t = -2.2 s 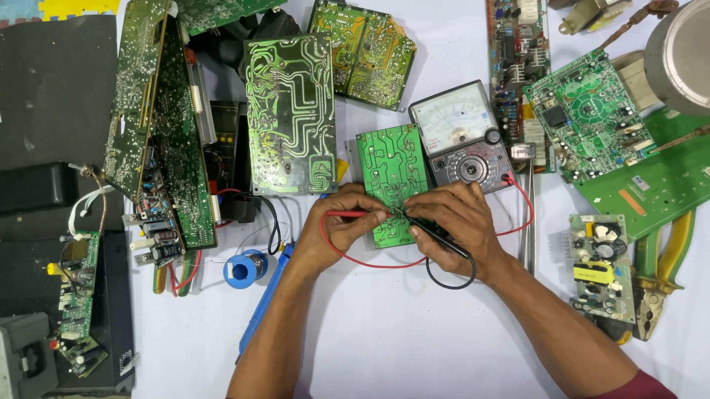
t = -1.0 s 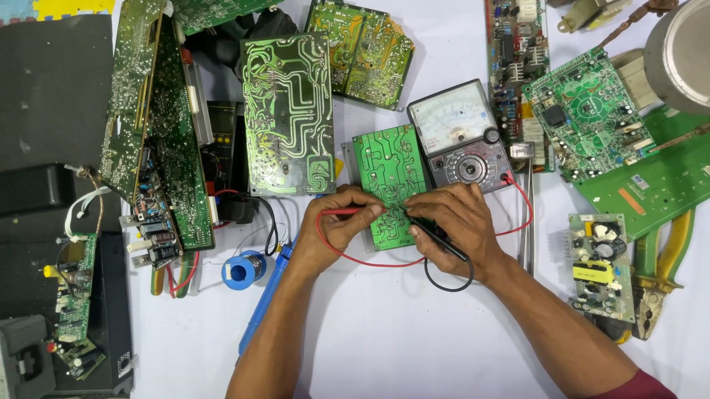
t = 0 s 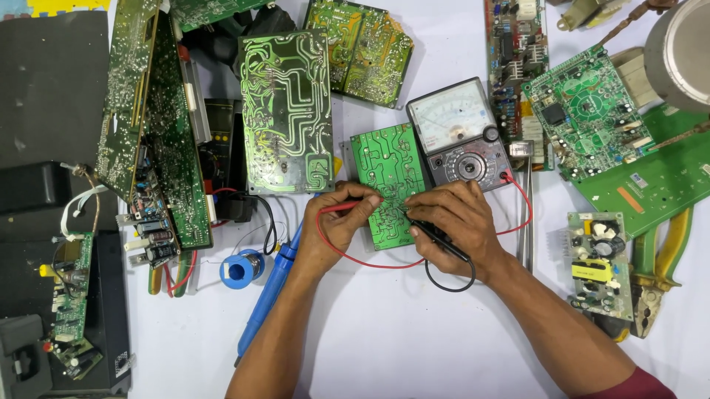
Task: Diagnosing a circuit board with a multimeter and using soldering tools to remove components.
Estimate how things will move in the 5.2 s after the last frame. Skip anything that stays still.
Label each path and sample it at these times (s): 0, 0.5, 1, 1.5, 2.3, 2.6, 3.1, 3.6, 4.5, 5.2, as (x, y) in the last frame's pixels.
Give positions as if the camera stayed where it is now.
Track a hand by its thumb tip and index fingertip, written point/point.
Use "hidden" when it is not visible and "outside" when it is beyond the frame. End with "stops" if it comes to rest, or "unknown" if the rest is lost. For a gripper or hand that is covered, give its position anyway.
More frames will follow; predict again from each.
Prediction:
red multimeter probe: (343, 206) (354, 211) (357, 214) (362, 218) (359, 220) (358, 217) (357, 215) (348, 208) (349, 208) (353, 213)
left hand: (381, 200)/(381, 198) (388, 209)/(389, 201) (392, 213)/(392, 205) (396, 218)/(397, 208) (394, 222)/(396, 212) (392, 217)/(394, 209) (389, 213)/(389, 204) (383, 201)/(384, 195) (383, 200)/(384, 194) (388, 213)/(388, 207)

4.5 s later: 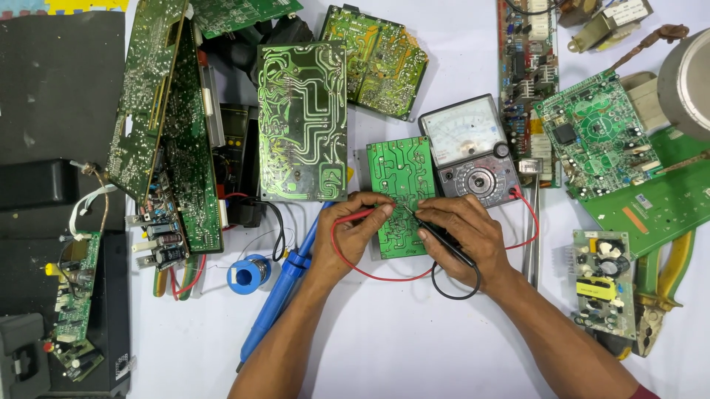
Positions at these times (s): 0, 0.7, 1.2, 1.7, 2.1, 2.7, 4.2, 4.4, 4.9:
small bright green circuit board: (404, 197) (404, 197) (397, 183) (396, 183) (397, 184) (397, 184) (395, 188) stops
red multimeter probe: (358, 216) (363, 222) (365, 222) (370, 223) (370, 222) (371, 223) (367, 225) stops
left hand: (393, 210)/(393, 204) (397, 222)/(397, 216) (400, 222)/(400, 213) (403, 222)/(404, 211) (404, 221)/(405, 209) (405, 222)/(406, 212) (402, 224)/(403, 214) stops
right hand: (419, 228)/(415, 217) (423, 231)/(421, 221) (433, 223)/(431, 213) (432, 224)/(431, 218) (433, 226)/(431, 219) (429, 226)/(427, 217) (425, 228)/(425, 220) stops

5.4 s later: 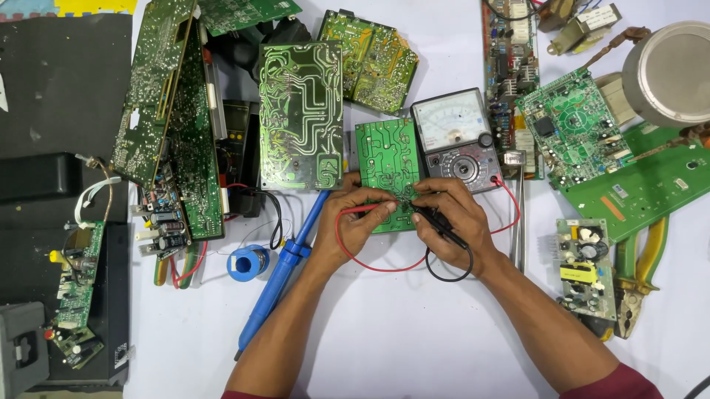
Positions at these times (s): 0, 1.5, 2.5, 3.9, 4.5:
right hand: (415, 211)/(415, 204) (419, 208)/(417, 198) (424, 206)/(424, 193) (423, 212)/(424, 214) (428, 209)/(429, 211)

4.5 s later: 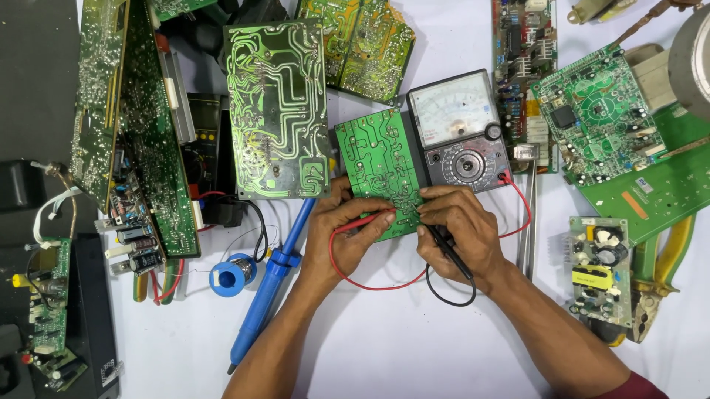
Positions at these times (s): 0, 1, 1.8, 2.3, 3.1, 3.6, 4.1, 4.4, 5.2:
red multimeter probe: (357, 223) (355, 221) (363, 221) (356, 218) (373, 220) (382, 229) (382, 228) (379, 227) (374, 225)
black multimeter probe: (448, 249) (446, 245) (442, 250) (434, 247) (438, 246) (443, 244) (444, 245) (441, 241) (435, 242)
left hand: (393, 217)/(392, 205) (391, 212)/(390, 200) (394, 213)/(391, 199) (388, 209)/(387, 198) (386, 206)/(379, 196) (400, 214)/(394, 205) (399, 214)/(393, 207) (397, 213)/(391, 205) (388, 212)/(383, 205)
right hand: (423, 221)/(424, 224) (418, 217)/(421, 217) (417, 217)/(422, 218) (410, 218)/(413, 207) (412, 219)/(414, 209) (416, 219)/(418, 210) (416, 221)/(417, 212) (417, 218)/(417, 209) (410, 217)/(409, 207)

